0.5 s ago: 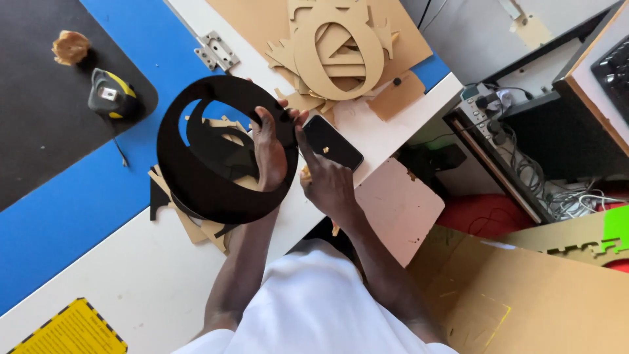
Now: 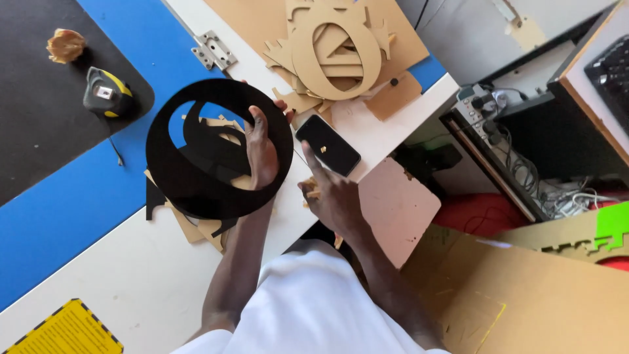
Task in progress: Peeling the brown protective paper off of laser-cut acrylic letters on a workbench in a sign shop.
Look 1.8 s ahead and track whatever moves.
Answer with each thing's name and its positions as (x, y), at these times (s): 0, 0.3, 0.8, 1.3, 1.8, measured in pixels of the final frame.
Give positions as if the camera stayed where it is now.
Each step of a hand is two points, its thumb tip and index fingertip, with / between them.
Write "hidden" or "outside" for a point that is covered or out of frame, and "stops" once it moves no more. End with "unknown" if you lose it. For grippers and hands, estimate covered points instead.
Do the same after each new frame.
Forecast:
black acrylic letter Q: (220, 148) (218, 147) (242, 158) (236, 137) (236, 137)
crumpled strip of brown protective paper: (312, 194) (316, 203) (325, 208) (337, 159) (327, 160)
left hand: (248, 100)/(265, 94) (246, 103)/(263, 96) (279, 119)/(315, 117) (332, 196)/(340, 186) (301, 174)/(305, 166)
right hand: (303, 185)/(304, 144) (298, 195)/(298, 194) (305, 172)/(308, 174) (356, 129)/(349, 129) (313, 163)/(325, 137)

